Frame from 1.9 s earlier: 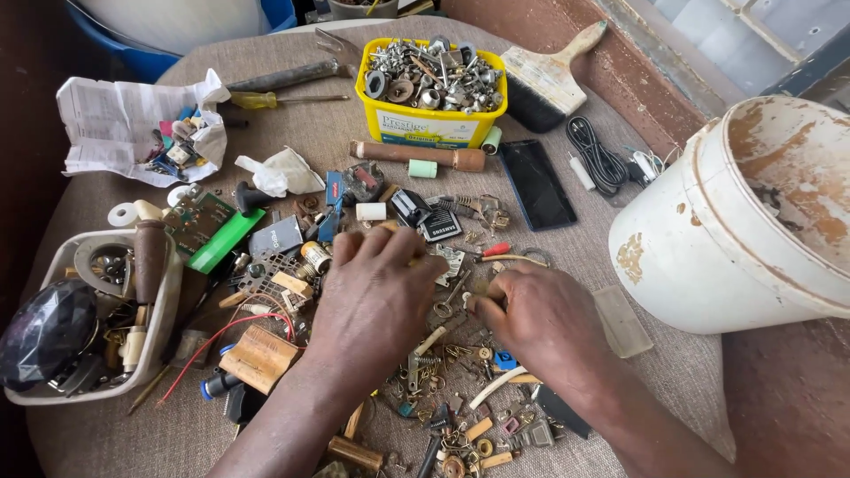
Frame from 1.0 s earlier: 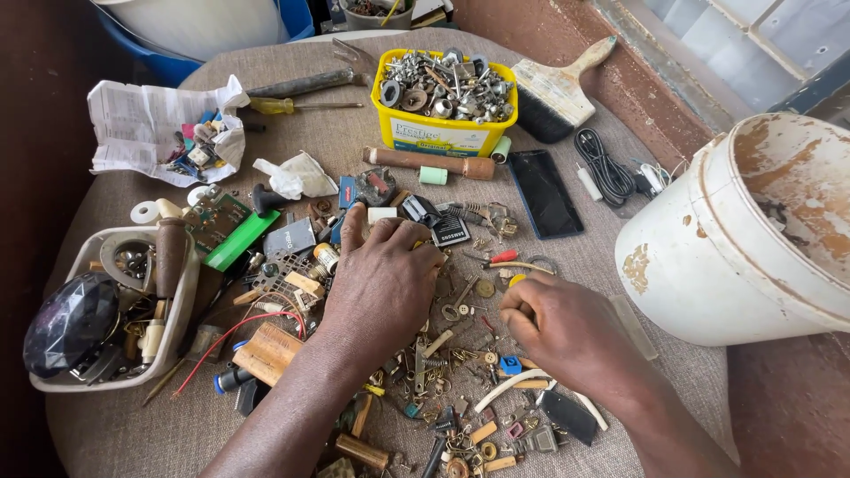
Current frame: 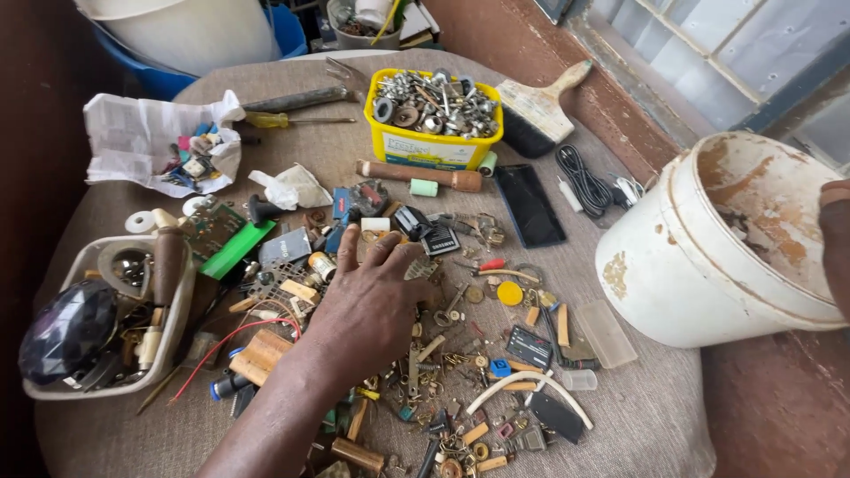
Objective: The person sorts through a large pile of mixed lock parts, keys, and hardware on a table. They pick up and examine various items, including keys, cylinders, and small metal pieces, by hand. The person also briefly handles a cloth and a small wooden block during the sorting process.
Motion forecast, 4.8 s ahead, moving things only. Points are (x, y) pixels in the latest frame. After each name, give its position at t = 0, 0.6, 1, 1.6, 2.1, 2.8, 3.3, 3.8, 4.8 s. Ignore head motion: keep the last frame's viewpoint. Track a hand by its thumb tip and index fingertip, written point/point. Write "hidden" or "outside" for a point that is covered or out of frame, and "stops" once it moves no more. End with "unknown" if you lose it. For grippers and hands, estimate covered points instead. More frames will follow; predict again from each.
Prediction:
black and silver Samsung battery: hidden hidden hidden hidden (351, 285) (351, 285) (351, 285) (351, 285) (382, 337)
small white plastic piece: hidden hidden hidden hidden (634, 277) (454, 346) (445, 342) hidden hidden
pile of mixed small hardware: (438, 361) (438, 361) (438, 361) (438, 361) (433, 363) (392, 368) (392, 368) (379, 363) (355, 354)
left hand: (398, 302)/(431, 305) (401, 279)/(409, 284) (373, 262)/(403, 263) (380, 274)/(375, 272) (411, 329)/(438, 334) (290, 235)/(325, 190) (262, 222)/(285, 167) (239, 217)/(254, 157) (209, 204)/(226, 148)
right hand: (826, 190)/(829, 207) (441, 281)/(444, 286) (444, 294)/(450, 305) unknown

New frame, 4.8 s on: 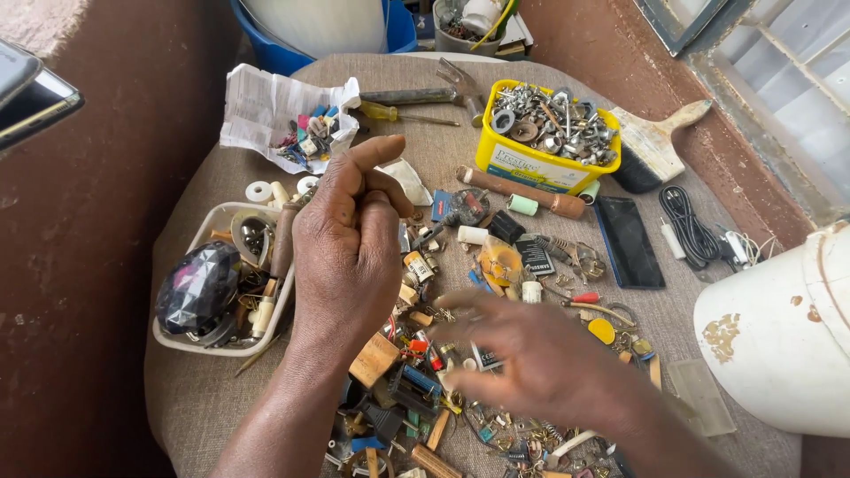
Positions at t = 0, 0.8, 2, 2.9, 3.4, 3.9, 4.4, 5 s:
small wooden block: (373, 360) (373, 360) (373, 360) (422, 329) (443, 315) (463, 313) stops
red wire: (328, 333) (328, 333) (328, 333) (328, 333) (383, 369) (397, 365) stops
black and silver Samsung battery: (486, 353) (504, 325) stops
pile of mixed small hardware: (458, 365) (445, 375) (434, 385) (442, 431) (450, 433) outside outside outside
left hand: (377, 196)/(402, 144) (371, 204)/(396, 148) (365, 198)/(388, 144) (327, 209)/(357, 144) (277, 419)/(294, 361) (337, 446)/(366, 390) outside/(372, 448) outside/(417, 445)
right hand: (447, 386)/(432, 344) (432, 344)/(453, 323) (425, 376)/(414, 341) (423, 348)/(417, 328) (407, 422)/(399, 371) (492, 392)/(482, 362) outside (553, 411)/(521, 369)

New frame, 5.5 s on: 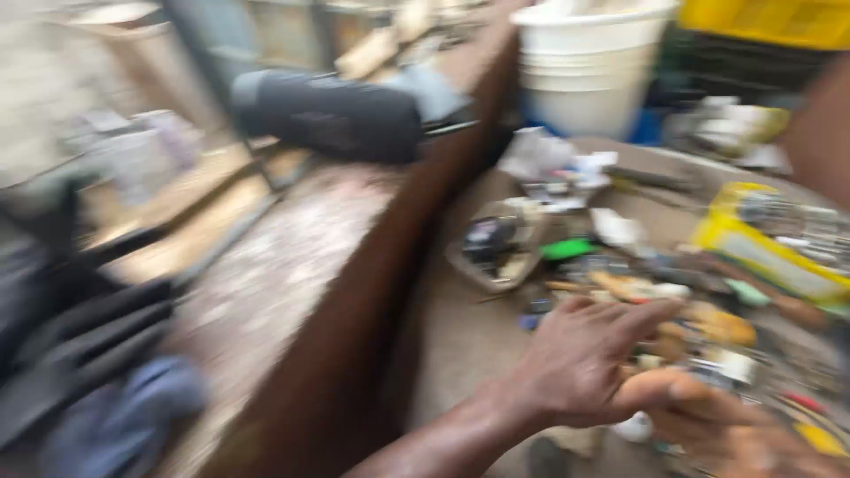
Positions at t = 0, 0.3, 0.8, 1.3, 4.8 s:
blue cloth: (126, 422) (126, 422) (126, 422) (175, 392) hidden
black work gloves: (73, 339) (73, 339) (73, 339) outside hidden
left hand: (678, 390)/(686, 300) (558, 343)/(575, 299) outside outside (561, 370)/(571, 299)
right hand: (746, 418)/(663, 370) (592, 345)/(582, 312) (328, 407)/(324, 376) (168, 438)/(183, 414) (494, 303)/(614, 271)

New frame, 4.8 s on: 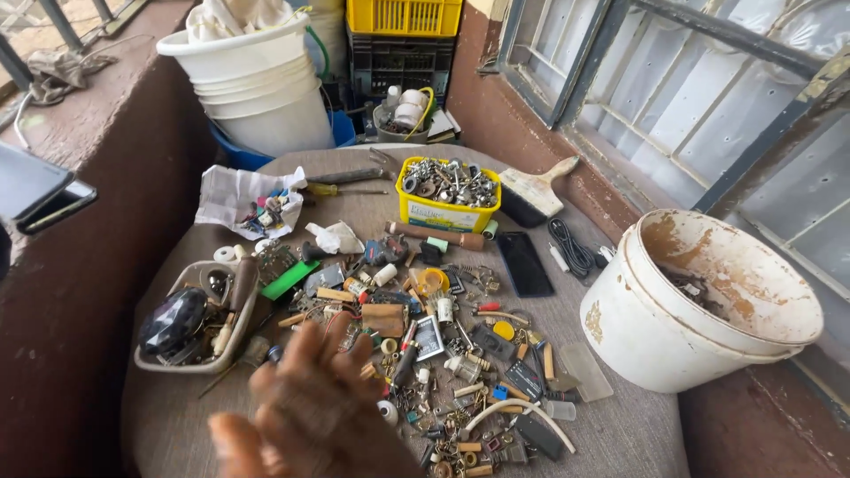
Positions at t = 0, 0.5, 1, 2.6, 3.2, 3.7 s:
black smartphone: (523, 263) (523, 263) (523, 263) (523, 263) (523, 263) (518, 228)
left hand: (213, 457)/(263, 348) (305, 308)/(338, 251) (460, 450)/(436, 332) (248, 392)/(290, 380) unknown
right hand: (189, 391)/(302, 298) (527, 321)/(386, 287) (445, 405)/(418, 329) (731, 401)/(718, 363) (504, 265)/(549, 254) (501, 263)/(542, 238)

